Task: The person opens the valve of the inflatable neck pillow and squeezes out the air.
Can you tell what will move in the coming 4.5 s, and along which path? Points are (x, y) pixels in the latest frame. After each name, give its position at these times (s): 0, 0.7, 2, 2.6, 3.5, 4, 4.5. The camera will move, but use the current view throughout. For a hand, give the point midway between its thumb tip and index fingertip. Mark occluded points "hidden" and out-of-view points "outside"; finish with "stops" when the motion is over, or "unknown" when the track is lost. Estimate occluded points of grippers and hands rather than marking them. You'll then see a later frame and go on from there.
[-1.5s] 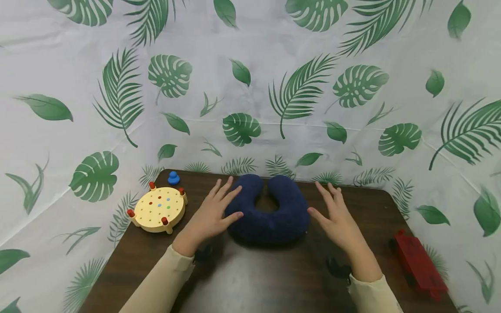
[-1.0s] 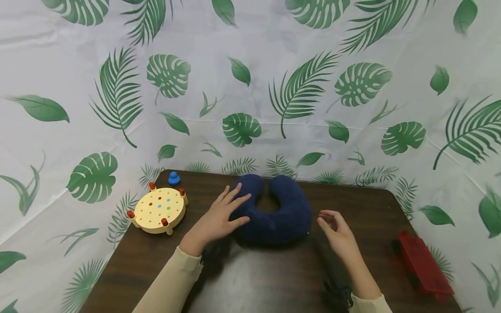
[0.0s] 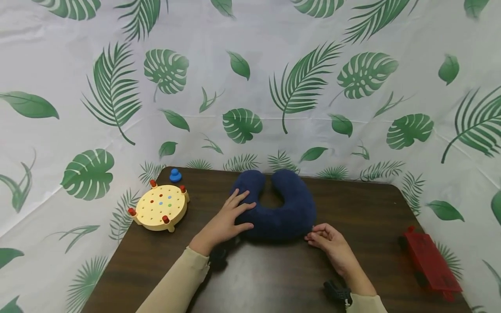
right hand: (313, 232) (314, 228) (314, 228) (309, 229) (282, 237) (268, 237) (256, 236)

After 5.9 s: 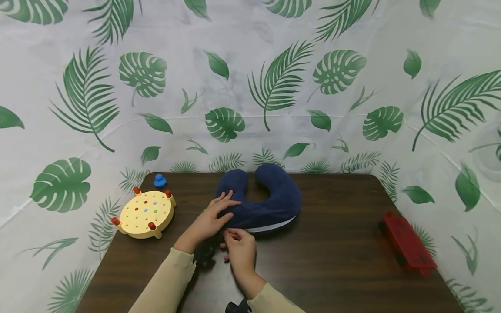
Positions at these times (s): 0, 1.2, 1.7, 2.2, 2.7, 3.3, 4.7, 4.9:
left hand: (239, 209) (251, 228) (251, 226) (252, 229) (251, 225) (250, 222) (256, 224) (256, 224)
right hand: (227, 230) (272, 228) (271, 227) (272, 222) (271, 218) (270, 218) (266, 220) (264, 223)

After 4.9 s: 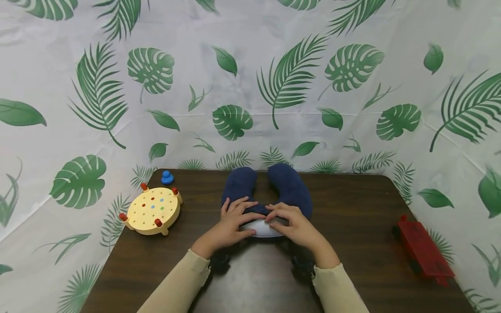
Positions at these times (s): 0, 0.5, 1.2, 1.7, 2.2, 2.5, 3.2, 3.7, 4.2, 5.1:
left hand: (262, 225) (263, 225) (262, 225) (261, 224) (263, 223) (260, 217) (247, 211) stops

